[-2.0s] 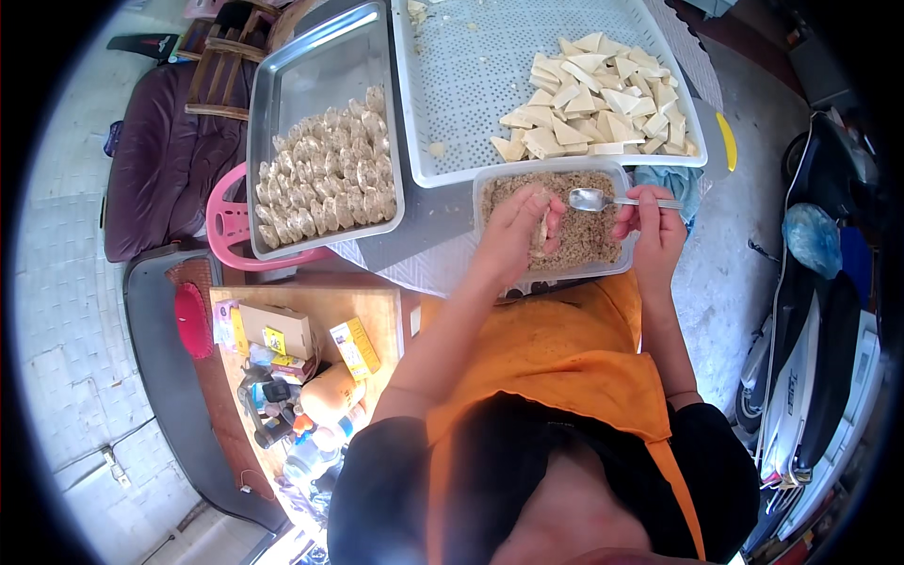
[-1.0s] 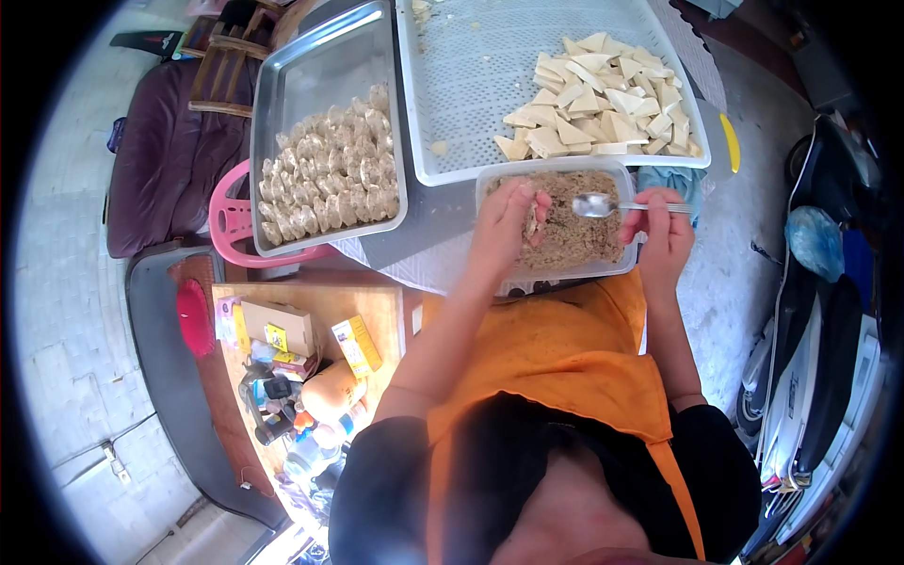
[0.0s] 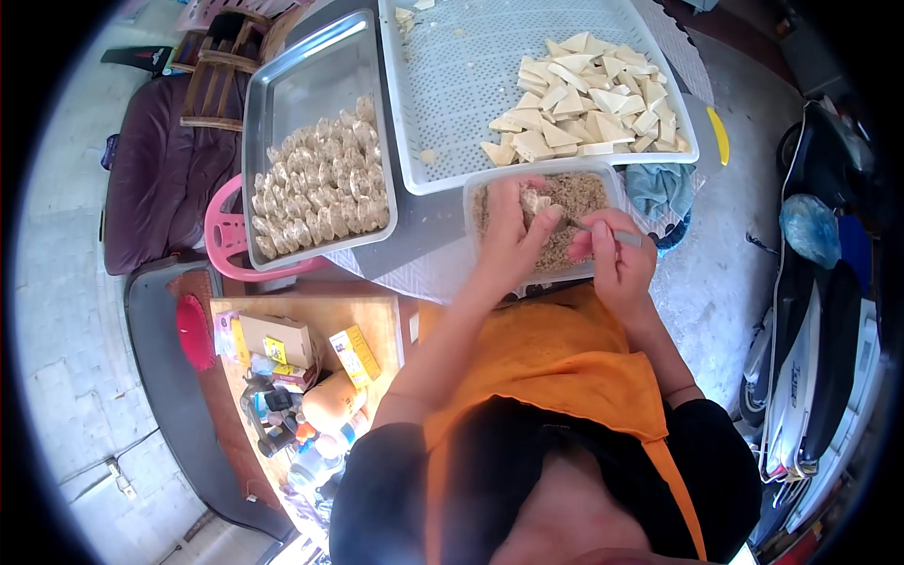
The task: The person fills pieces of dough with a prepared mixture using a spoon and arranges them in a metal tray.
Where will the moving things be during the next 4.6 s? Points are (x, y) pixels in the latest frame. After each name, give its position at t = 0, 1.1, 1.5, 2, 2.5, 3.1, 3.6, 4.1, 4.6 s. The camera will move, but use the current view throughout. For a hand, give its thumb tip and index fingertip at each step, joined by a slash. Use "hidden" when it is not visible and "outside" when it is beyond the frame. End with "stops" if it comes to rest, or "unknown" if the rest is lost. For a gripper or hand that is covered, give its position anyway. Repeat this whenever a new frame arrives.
metal spoon: (586, 229) (585, 204) (611, 198) (589, 208) (588, 209) (586, 215) (605, 201) (583, 206) (593, 214)
triangular dough piece: (537, 208) (523, 227) (518, 235) (522, 218) (521, 228) (529, 209) (536, 193) (513, 198) (505, 216)
left hand: (552, 206)/(538, 188) (500, 186)/(550, 204) (496, 186)/(525, 224) (498, 178)/(532, 189) (512, 189)/(528, 213) (501, 185)/(516, 214) (541, 210)/(534, 172) (524, 192)/(532, 194) (503, 180)/(523, 185)
right hand: (599, 222)/(585, 222) (617, 202)/(601, 201) (645, 195)/(632, 192) (606, 206)/(597, 203) (607, 207)/(599, 203) (603, 212)/(594, 209) (639, 191)/(622, 191) (598, 200)/(588, 204) (611, 200)/(596, 205)

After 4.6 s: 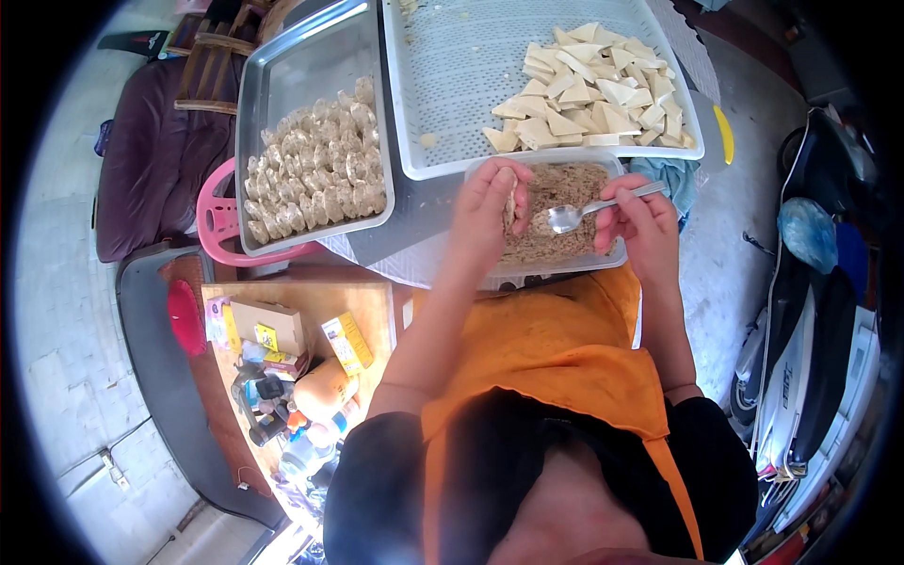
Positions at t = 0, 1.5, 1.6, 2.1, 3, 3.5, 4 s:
metal spoon: (599, 206) (581, 207) stops
triangular dough piece: (510, 203) (514, 209) (454, 177) (271, 104) (276, 138) (275, 142) hidden
left hand: (509, 166)/(529, 173) (505, 165)/(525, 207) (509, 170)/(523, 213) (280, 102)/(274, 91) (265, 139)/(275, 129) (262, 146)/(278, 128) (413, 94)/(426, 80)
right hand: (619, 193)/(603, 197) (592, 204)/(590, 204) (595, 204)/(593, 205) (602, 201)/(598, 208) (605, 204)/(600, 212) (603, 205)/(598, 211) (593, 210)/(594, 209)

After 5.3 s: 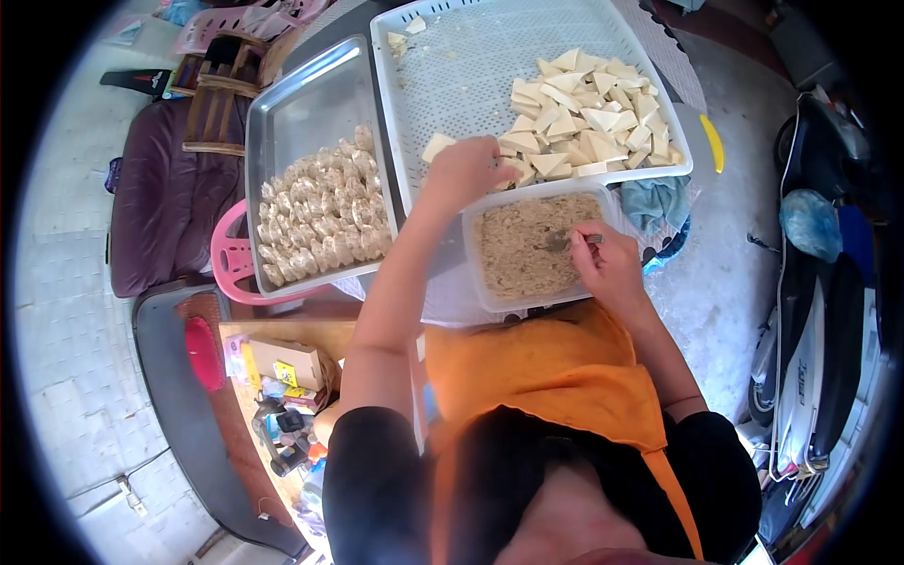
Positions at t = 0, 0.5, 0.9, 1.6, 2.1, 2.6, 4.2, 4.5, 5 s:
metal spoon: (573, 240) (575, 237) (553, 250) (575, 214) (567, 227) (573, 235) (563, 238) (573, 226) (573, 230)
triangular dough piece: hidden (460, 160) (496, 204) (495, 223) (482, 224) (542, 229) (521, 246) stops
left hand: (505, 168)/(491, 157) (463, 171)/(469, 146) (499, 213)/(504, 178) (500, 231)/(505, 194) (484, 223)/(494, 195) (534, 243)/(551, 216) (502, 205)/(531, 207) (497, 209)/(530, 214) (513, 208)/(526, 236)
right hand: (575, 239)/(578, 238) (583, 236)/(580, 235) (566, 256)/(560, 250) (581, 221)/(571, 224) (578, 215)/(562, 224) (571, 227)/(567, 229) (583, 229)/(574, 233) (597, 218)/(583, 223) (586, 223)/(580, 227)

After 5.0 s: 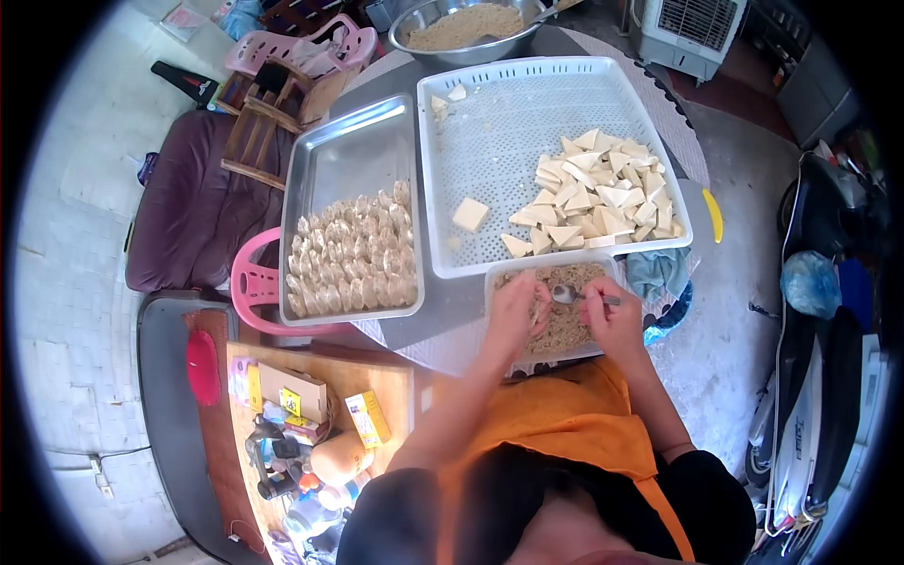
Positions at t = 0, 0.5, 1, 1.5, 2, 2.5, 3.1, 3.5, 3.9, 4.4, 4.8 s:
metal spoon: (581, 297) (581, 297) (580, 297) (580, 297) (579, 297) (582, 315) (603, 291) (589, 297) (584, 300) stops
triangular dough piece: (535, 307) (536, 311) (538, 316) (539, 320) (538, 312) (537, 303) (532, 297) (534, 314) (537, 313) (543, 326) (543, 319)
left hand: (530, 274)/(538, 299) (527, 280)/(532, 311) (530, 286)/(539, 315) (541, 291)/(550, 305) (535, 282)/(538, 312) (518, 273)/(542, 275) (541, 289)/(546, 272) (526, 281)/(540, 301) (535, 283)/(552, 298) (544, 292)/(546, 323) (539, 283)/(563, 294)
right hand: (593, 290)/(587, 294) (588, 293)/(585, 296) (589, 291)/(586, 296) (589, 292)/(586, 295) (588, 293)/(586, 296) (595, 303)/(587, 308) (624, 279)/(614, 283) (601, 288)/(594, 292) (594, 293)/(588, 296) stops

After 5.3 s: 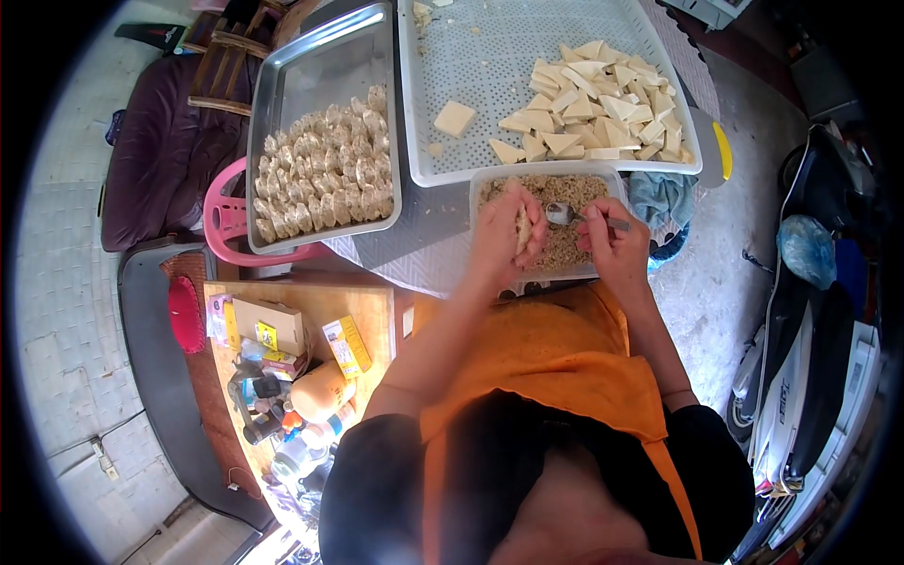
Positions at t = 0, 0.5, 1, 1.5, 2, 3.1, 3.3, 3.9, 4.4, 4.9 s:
metal spoon: (579, 218) (585, 225) (619, 209) (607, 214) (597, 217) (577, 230) (602, 206) (600, 213) (599, 214) (590, 217)
triangular dough piece: (523, 229) (530, 203) (530, 209) (517, 217) (520, 213) (524, 216) (542, 194) (525, 211) (393, 163) (310, 142)
left hand: (515, 180)/(523, 218) (541, 210)/(539, 180) (532, 197)/(544, 186) (514, 183)/(538, 187) (507, 181)/(532, 182) (508, 180)/(524, 188) (535, 202)/(536, 184) (526, 191)/(543, 191) (531, 194)/(541, 226) (344, 108)/(357, 117)
right hand: (591, 212)/(586, 215) (594, 215)/(584, 220) (645, 204)/(633, 204) (631, 205)/(620, 208) (612, 209)/(603, 212) (590, 217)/(580, 224) (631, 197)/(615, 203) (626, 202)/(614, 206) (613, 206)/(605, 209) (602, 212)/(597, 217)

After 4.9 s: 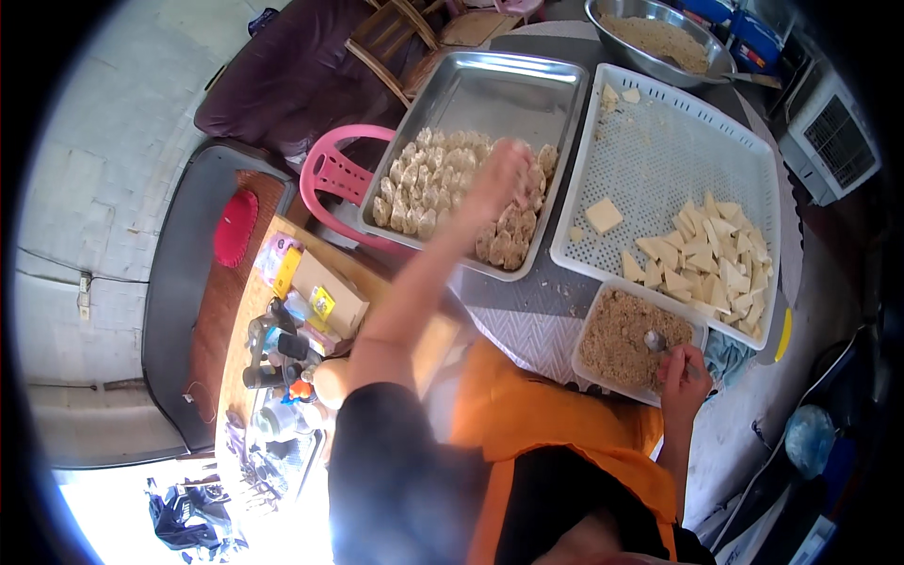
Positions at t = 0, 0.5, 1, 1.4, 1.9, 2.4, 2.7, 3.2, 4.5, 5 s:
triangular dough piece: (467, 158) (416, 118) (422, 133) (400, 115) (527, 243) (565, 277) (588, 298) (624, 335) (643, 329) hidden
left hand: (522, 151)/(526, 165) (417, 113)/(422, 108) (411, 127)/(428, 121) (405, 120)/(402, 112) (539, 220)/(545, 201) (629, 289)/(613, 325) (628, 291)/(622, 324) (635, 306)/(630, 336) (641, 296)/(658, 293) (626, 295)/(621, 320)

